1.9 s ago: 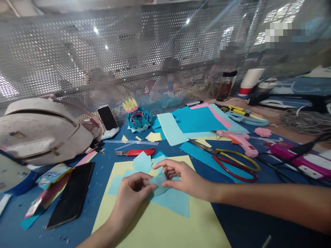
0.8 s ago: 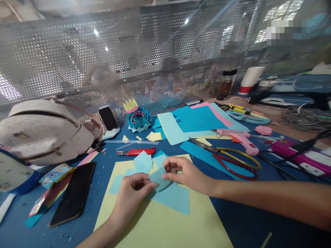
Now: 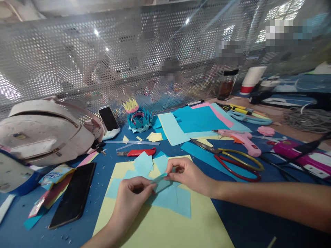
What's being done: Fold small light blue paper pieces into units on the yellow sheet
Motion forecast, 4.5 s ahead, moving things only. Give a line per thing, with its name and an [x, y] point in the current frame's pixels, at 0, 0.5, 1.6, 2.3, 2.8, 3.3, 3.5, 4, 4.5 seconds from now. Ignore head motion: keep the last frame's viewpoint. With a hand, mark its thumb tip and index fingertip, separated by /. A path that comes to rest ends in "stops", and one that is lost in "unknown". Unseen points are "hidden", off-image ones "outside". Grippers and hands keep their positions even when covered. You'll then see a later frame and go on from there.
small light blue paper piece: [161, 182] [160, 182] [154, 177] [159, 182] [162, 185] [162, 185] [163, 186] [157, 182] [155, 184]
left hand: [155, 183]/[155, 193] [153, 181]/[152, 192] [150, 176]/[147, 189] [154, 183]/[151, 194] [156, 185]/[151, 198] [156, 186]/[150, 198] [156, 186]/[151, 198] [154, 183]/[149, 177] [155, 185]/[146, 186]
right hand: [160, 178]/[169, 177] [160, 179]/[168, 179] [160, 176]/[167, 178] [162, 179]/[171, 179] [163, 177]/[169, 177] [163, 175]/[168, 175] [163, 175]/[168, 175] [166, 175]/[166, 181] [165, 199]/[162, 187]

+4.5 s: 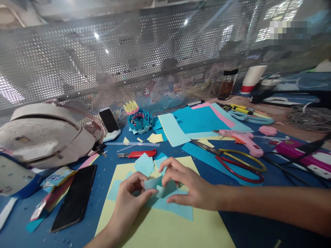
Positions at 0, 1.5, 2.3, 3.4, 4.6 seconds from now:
small light blue paper piece: [156, 186] [158, 185] [162, 183] stops
left hand: [155, 188]/[147, 189] [159, 188]/[146, 200] [156, 184]/[155, 185] [157, 184]/[157, 191] [157, 186]/[154, 198]
right hand: [166, 202]/[163, 189] [164, 198]/[153, 178] [166, 188]/[154, 169] [162, 186]/[165, 180] [164, 178]/[170, 177]

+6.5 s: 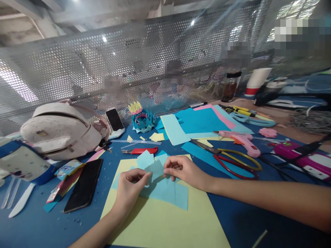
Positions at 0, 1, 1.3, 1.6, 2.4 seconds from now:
small light blue paper piece: [156, 172] [162, 180] [163, 181] [161, 182] [158, 185]
left hand: [150, 172]/[149, 183] [157, 180]/[155, 189] [156, 180]/[155, 187] [156, 181]/[157, 182] [157, 176]/[149, 173]
right hand: [161, 173]/[166, 173] [163, 171]/[166, 173] [163, 171]/[168, 176] [162, 176]/[166, 178] [163, 182]/[163, 177]

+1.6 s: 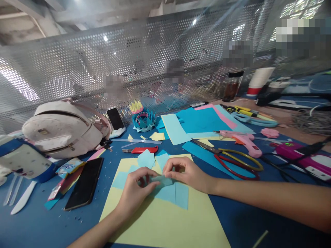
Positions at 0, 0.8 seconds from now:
left hand: [157, 180]/[158, 181] [157, 175]/[150, 172]
right hand: [163, 175]/[166, 177] [164, 181]/[164, 176]

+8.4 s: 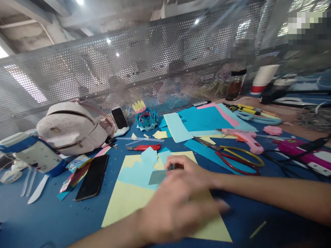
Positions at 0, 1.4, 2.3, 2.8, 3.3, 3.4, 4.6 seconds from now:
small light blue paper piece: [158, 177] [164, 175] [164, 177] [164, 172] [164, 165] [164, 164] [169, 154]
left hand: [203, 215]/[209, 201] [164, 167]/[163, 170] [164, 168]/[161, 173] [164, 168]/[161, 169] [158, 161]/[153, 170] [158, 160]/[152, 170] [148, 154]/[148, 164]
right hand: [164, 174]/[166, 174] [166, 171]/[165, 170] [164, 169]/[168, 170] [165, 163]/[170, 166] [167, 161]/[177, 163] [167, 161]/[177, 164] [169, 154]/[171, 157]

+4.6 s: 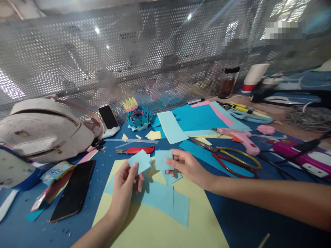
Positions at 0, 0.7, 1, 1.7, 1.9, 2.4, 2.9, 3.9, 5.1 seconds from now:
small light blue paper piece: [163, 160] [165, 166] [164, 166] [166, 166] [166, 167] [161, 168] [156, 169] [159, 178] [157, 180]
small light blue paper square: [140, 162] [143, 178] [146, 186] [156, 185] [161, 198] stops
left hand: [139, 161]/[139, 173] [138, 180]/[142, 170] [144, 195]/[153, 186] [153, 173]/[159, 177] [157, 176]/[166, 179] [156, 176]/[165, 169] [147, 168]/[151, 164] [155, 176]/[158, 182] [158, 177]/[153, 172]
right hand: [164, 161]/[165, 163] [164, 172]/[156, 153] [165, 174]/[156, 154] [166, 172]/[154, 154] [166, 172]/[156, 158] [165, 170]/[156, 158] [171, 171]/[160, 180] [163, 176]/[164, 177] [161, 180]/[163, 182]

